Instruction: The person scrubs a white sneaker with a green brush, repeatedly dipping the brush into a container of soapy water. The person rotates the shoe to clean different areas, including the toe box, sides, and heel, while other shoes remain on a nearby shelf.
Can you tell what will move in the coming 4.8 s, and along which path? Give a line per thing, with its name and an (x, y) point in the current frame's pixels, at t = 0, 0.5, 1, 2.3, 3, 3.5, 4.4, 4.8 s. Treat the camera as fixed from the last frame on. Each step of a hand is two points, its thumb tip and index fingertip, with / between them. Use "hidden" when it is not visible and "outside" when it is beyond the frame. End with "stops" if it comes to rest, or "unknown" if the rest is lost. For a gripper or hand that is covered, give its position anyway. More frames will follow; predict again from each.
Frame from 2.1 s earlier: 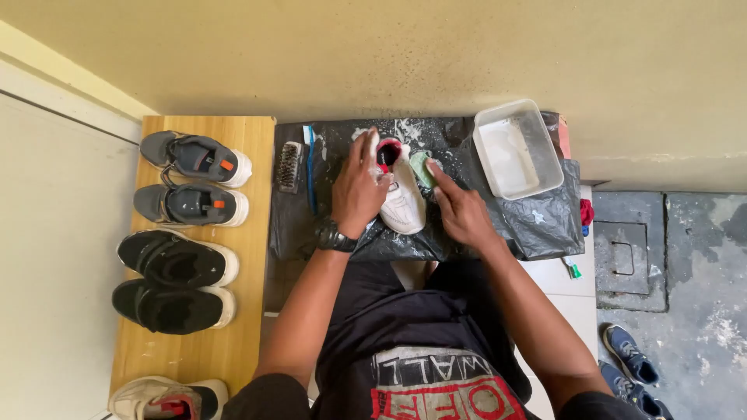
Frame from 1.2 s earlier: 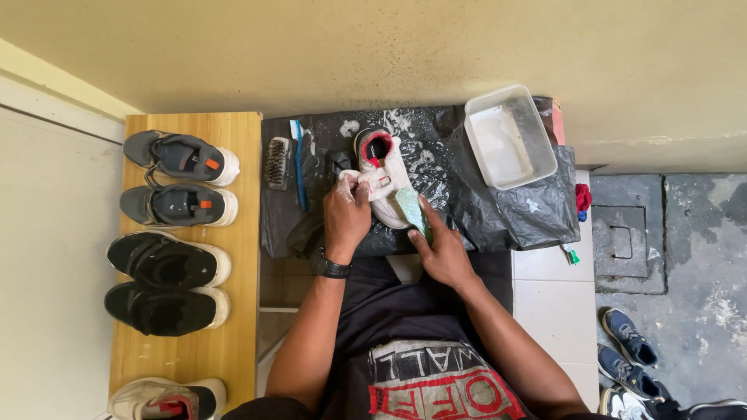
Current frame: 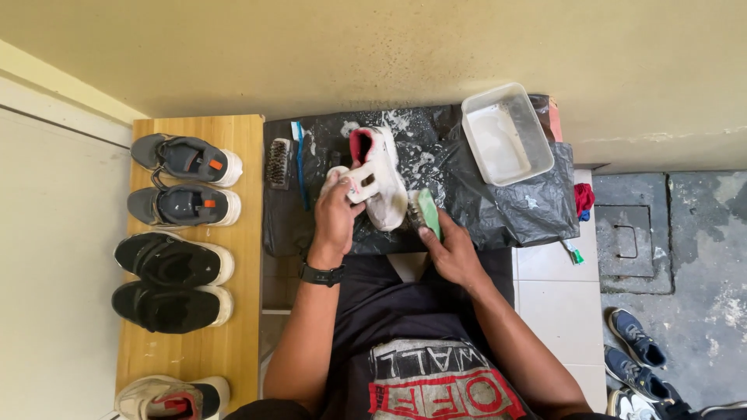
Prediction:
white sneaker with red lining: (381, 178) (384, 181) (339, 174) (396, 173) (395, 167) (392, 163) (393, 160) (388, 168)
green scrub brush: (427, 213) (436, 214) (392, 219) (405, 194) (501, 134) (492, 137) (391, 186) (398, 146)
left hand: (350, 173)/(340, 164) (314, 169)/(331, 164) (273, 171)/(293, 162) (413, 224)/(343, 170) (385, 201)/(373, 180) (387, 200)/(365, 171) (387, 202)/(376, 176) (385, 201)/(378, 176)
right hand: (422, 228)/(419, 212) (431, 228)/(430, 208) (399, 235)/(398, 207) (417, 220)/(409, 195) (507, 154)/(503, 142) (501, 161)/(497, 141) (408, 210)/(391, 191) (413, 168)/(398, 149)

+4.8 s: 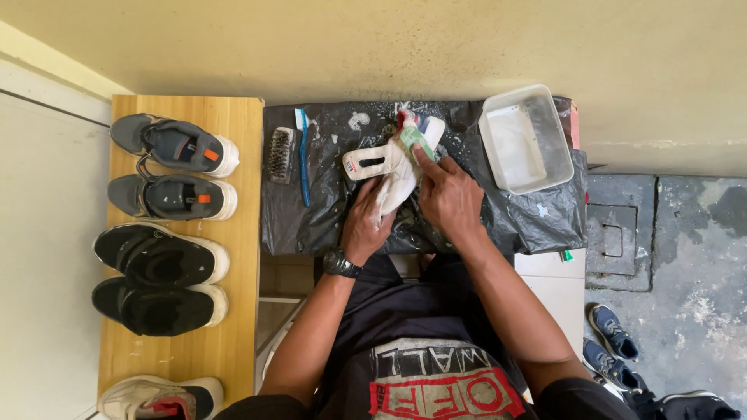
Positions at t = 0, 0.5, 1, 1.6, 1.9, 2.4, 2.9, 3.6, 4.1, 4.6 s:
green scrub brush: (416, 144) (420, 120) (404, 172) (395, 182) (407, 144) (414, 109) (406, 159) (393, 186) (411, 123) (411, 128)
right hand: (431, 168)/(416, 146) (435, 144)/(421, 121) (423, 200)/(412, 180) (415, 205)/(399, 180) (426, 172)/(413, 148) (426, 136)/(415, 110) (426, 185)/(412, 169) (412, 215)/(399, 199) (428, 150)/(415, 126) (428, 156)/(416, 130)

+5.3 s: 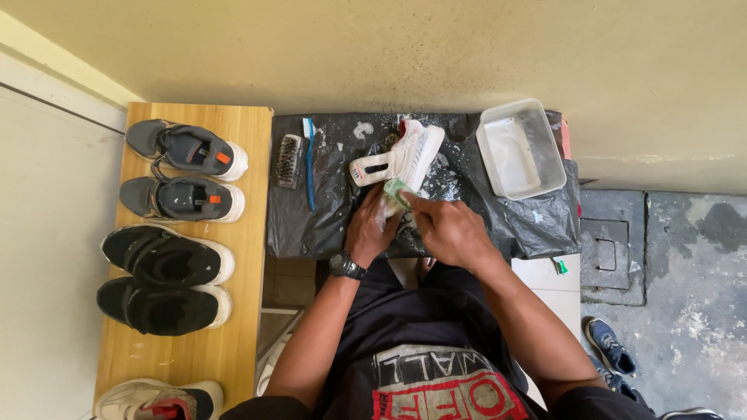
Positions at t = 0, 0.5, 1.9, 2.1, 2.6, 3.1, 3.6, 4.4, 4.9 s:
green scrub brush: (398, 194) (407, 154) (402, 179) (396, 191) (409, 154) (410, 123) (407, 153) (398, 186) (407, 145)
right hand: (421, 213)/(408, 202) (422, 173)/(409, 160) (421, 198)/(406, 181) (420, 214)/(401, 201) (426, 179)/(413, 160) (422, 150)/(409, 129) (421, 174)/(410, 158) (414, 211)/(402, 196) (422, 171)/(409, 152)

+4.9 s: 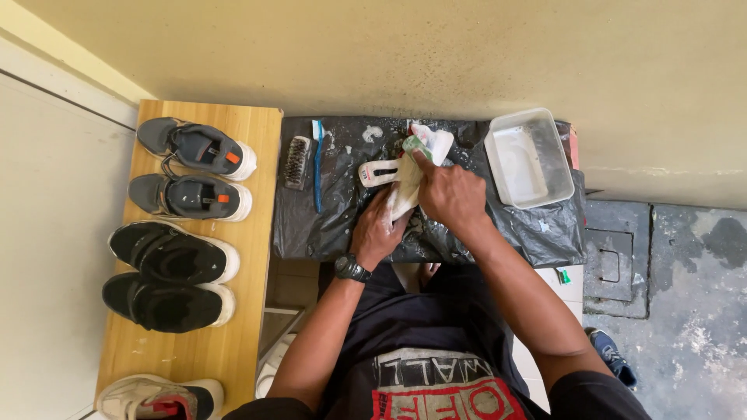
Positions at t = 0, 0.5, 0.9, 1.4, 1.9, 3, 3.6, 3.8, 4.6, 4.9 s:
green scrub brush: (417, 149) (423, 119) (413, 163) (398, 202) (417, 162) (421, 146) (399, 197) (397, 198) (420, 139) (429, 121)
right hand: (430, 176)/(418, 157) (437, 146)/(424, 122) (429, 186)/(415, 168) (420, 222)/(403, 210) (432, 190)/(421, 170) (431, 175)/(420, 155) (418, 225)/(406, 221) (418, 223)/(404, 212) (436, 170)/(421, 146) (440, 148)/(428, 123)

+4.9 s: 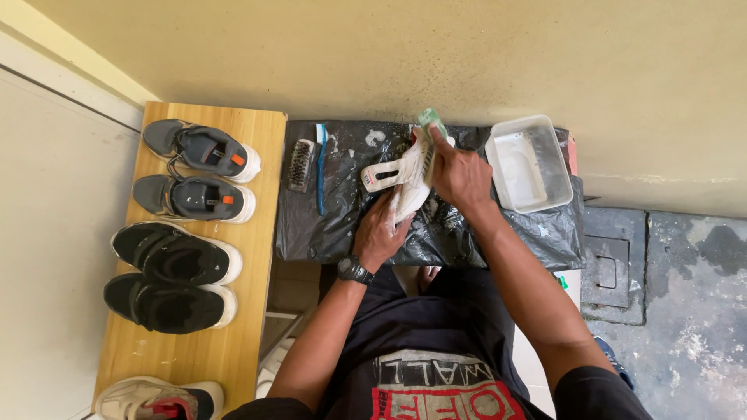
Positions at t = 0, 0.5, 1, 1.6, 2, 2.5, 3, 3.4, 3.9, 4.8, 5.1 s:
green scrub brush: (432, 126) (423, 164) (406, 204) (422, 164) (423, 141) (426, 135) (412, 185) (401, 204) (421, 156) (419, 164) (408, 194)
right hand: (443, 152)/(431, 129) (438, 188)/(424, 170) (430, 226)/(413, 211) (439, 189)/(425, 168) (434, 169)/(421, 150) (441, 157)/(429, 135) (427, 212)/(413, 192) (420, 230)/(406, 214) (439, 178)/(427, 162) (437, 187)/(421, 171) (428, 216)/(413, 204)

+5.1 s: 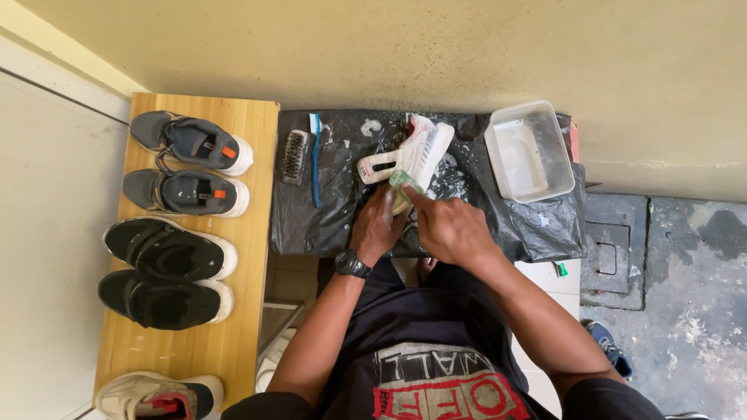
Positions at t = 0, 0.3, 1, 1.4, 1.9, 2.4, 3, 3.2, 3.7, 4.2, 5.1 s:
white sneaker with red lining: (419, 159) (420, 160) (434, 173) (443, 191) (440, 200) (443, 202) (448, 201) (439, 198) (433, 197) (402, 170) (422, 168)
green scrub brush: (405, 184) (397, 208) (465, 203) (449, 218) (448, 228) (445, 237) (439, 232) (439, 232) (456, 226) (458, 201) (463, 202)
left hand: (411, 206)/(400, 176) (409, 204)/(401, 174) (418, 208)/(416, 189) (441, 227)/(440, 205) (443, 236)/(442, 211) (448, 235)/(452, 210) (457, 228)/(457, 203) (448, 232)/(450, 208) (438, 229)/(443, 207) (413, 197)/(429, 174) (441, 206)/(459, 190)
right hand: (425, 206)/(410, 194) (421, 232)/(406, 220) (485, 217)/(467, 222) (466, 208)/(459, 237) (468, 213)/(463, 239) (469, 222)/(464, 247) (469, 219)/(463, 247) (468, 222)/(465, 250) (483, 213)/(480, 239) (476, 218)/(468, 210) (465, 226)/(470, 202)

